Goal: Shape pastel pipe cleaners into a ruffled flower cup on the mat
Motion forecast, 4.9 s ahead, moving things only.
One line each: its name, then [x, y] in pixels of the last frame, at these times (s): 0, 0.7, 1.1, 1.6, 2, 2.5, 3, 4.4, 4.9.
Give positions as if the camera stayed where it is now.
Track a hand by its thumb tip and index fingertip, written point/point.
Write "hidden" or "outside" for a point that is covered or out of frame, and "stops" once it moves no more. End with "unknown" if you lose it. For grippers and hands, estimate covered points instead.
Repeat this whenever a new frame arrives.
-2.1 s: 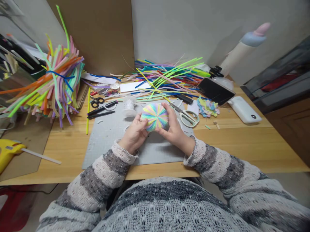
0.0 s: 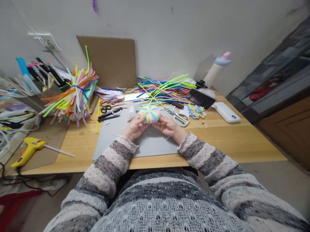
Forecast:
pastel striped pipe cleaner flower cup: [150, 114] [148, 106] [143, 88] [142, 80] [144, 75] [149, 86] [156, 117] stops
left hand: [146, 116]/[148, 113] [137, 106]/[142, 102] [116, 94]/[134, 87] [114, 88]/[133, 79] [113, 82]/[132, 71] [124, 86]/[140, 83] [150, 116]/[152, 114] [152, 117]/[156, 116] [156, 122]/[157, 118]
right hand: [157, 116]/[157, 113] [165, 109]/[160, 110] [167, 110]/[161, 111] [167, 111]/[161, 111] [167, 111]/[162, 111] [167, 110]/[162, 111] [161, 115]/[158, 108] [156, 119]/[151, 117] [149, 130]/[155, 108]

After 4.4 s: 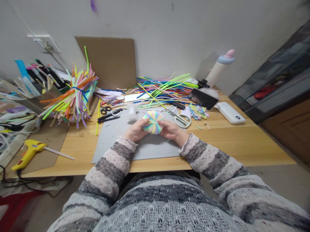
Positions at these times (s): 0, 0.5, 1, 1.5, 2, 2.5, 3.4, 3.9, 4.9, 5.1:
left hand: [152, 119]/[156, 118] [156, 123]/[157, 120] [158, 127]/[159, 126] [155, 123]/[157, 122] [158, 128]/[159, 125] [157, 125]/[159, 122] stops
right hand: [156, 121]/[151, 118] [149, 132]/[155, 109] [150, 132]/[154, 110] [151, 133]/[154, 110] [151, 131]/[155, 110] [151, 131]/[155, 110] [152, 129]/[157, 109] [152, 130]/[153, 110] [151, 130]/[157, 109] [151, 130]/[154, 110]

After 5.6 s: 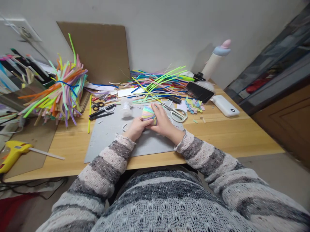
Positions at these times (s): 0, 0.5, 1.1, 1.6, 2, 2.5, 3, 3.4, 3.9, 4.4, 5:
pastel striped pipe cleaner flower cup: [149, 115] [150, 115] [149, 115] [149, 116] [148, 115] [148, 113] [148, 116] [148, 113] [153, 117] [149, 125] [149, 132]
left hand: [154, 120]/[156, 116] [155, 121]/[158, 117] [154, 121]/[156, 119] [154, 120]/[156, 116] [154, 121]/[155, 117] [155, 120]/[157, 116] [153, 119]/[156, 116] [153, 119]/[154, 115] [141, 114]/[141, 107] [149, 124]/[146, 124] [146, 128]/[143, 128]
right hand: [148, 125]/[150, 104] [149, 124]/[148, 105] [150, 124]/[146, 107] [149, 126]/[147, 106] [150, 126]/[146, 106] [147, 126]/[149, 104] [150, 126]/[147, 106] [149, 125]/[149, 104] [153, 115]/[152, 109] [148, 125]/[147, 122] [150, 128]/[151, 128]

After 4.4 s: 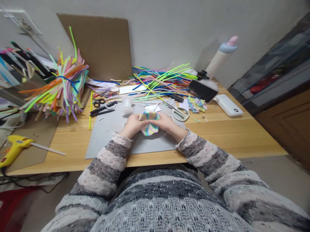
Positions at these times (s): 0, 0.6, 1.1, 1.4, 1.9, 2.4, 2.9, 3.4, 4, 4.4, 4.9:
pastel striped pipe cleaner flower cup: [150, 124] [150, 131] stops
left hand: [149, 122]/[147, 122] [147, 126]/[144, 126] [149, 125]/[146, 126] [148, 126]/[145, 125] [149, 127]/[145, 126] [151, 127]/[148, 127] [147, 126]/[145, 126] [149, 129]/[145, 129] [149, 129]/[146, 128] [147, 125]/[145, 124] [147, 129]/[145, 127]
right hand: [149, 123]/[148, 121] [150, 127]/[152, 127] [151, 126]/[150, 126] [151, 125]/[152, 126] [149, 128]/[152, 126] [150, 128]/[149, 127] [151, 127]/[152, 125] [150, 130]/[151, 127] [150, 130]/[150, 127] [150, 126]/[153, 124] [152, 130]/[152, 127]

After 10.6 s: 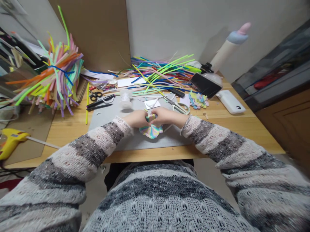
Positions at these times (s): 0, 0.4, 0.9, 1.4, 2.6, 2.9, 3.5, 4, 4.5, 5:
right hand: [152, 124]/[152, 120] [152, 124]/[152, 121] [150, 124]/[148, 120] [150, 123]/[149, 121] [151, 126]/[150, 122] [151, 125]/[149, 120] [155, 122]/[152, 111] [154, 128]/[152, 119] [154, 128]/[152, 123] [152, 129]/[153, 125]

